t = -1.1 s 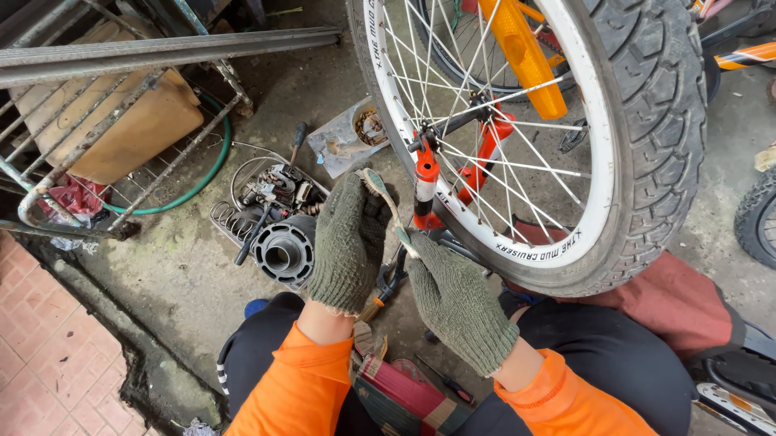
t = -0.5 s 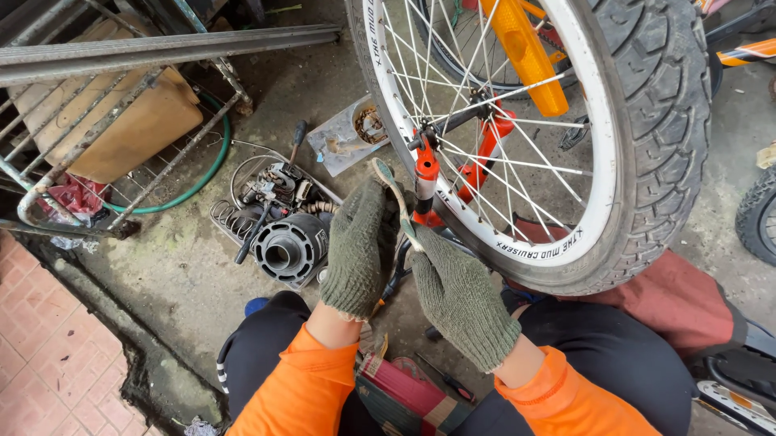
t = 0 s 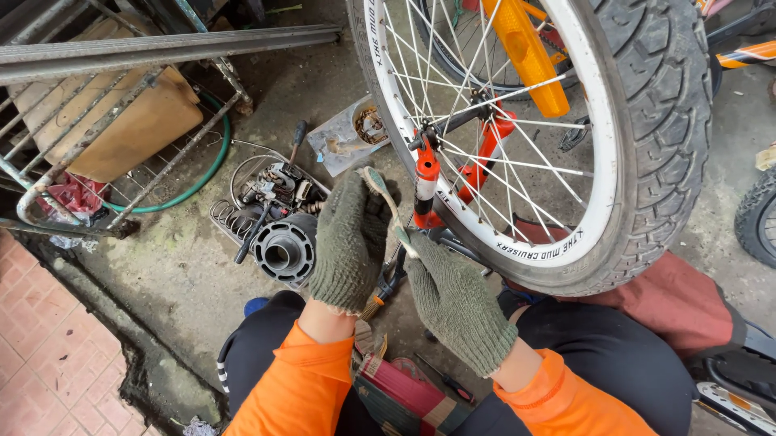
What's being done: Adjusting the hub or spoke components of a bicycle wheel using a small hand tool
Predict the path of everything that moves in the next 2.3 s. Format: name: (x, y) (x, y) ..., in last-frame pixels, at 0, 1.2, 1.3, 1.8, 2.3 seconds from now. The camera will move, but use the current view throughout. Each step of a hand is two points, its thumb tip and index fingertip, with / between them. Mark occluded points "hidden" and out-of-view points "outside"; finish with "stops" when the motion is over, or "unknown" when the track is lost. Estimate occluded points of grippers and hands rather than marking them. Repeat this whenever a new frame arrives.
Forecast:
left hand: (357, 182)/(373, 176) (370, 190)/(380, 174) (387, 201)/(387, 175) (372, 190)/(389, 194) (361, 183)/(367, 173)

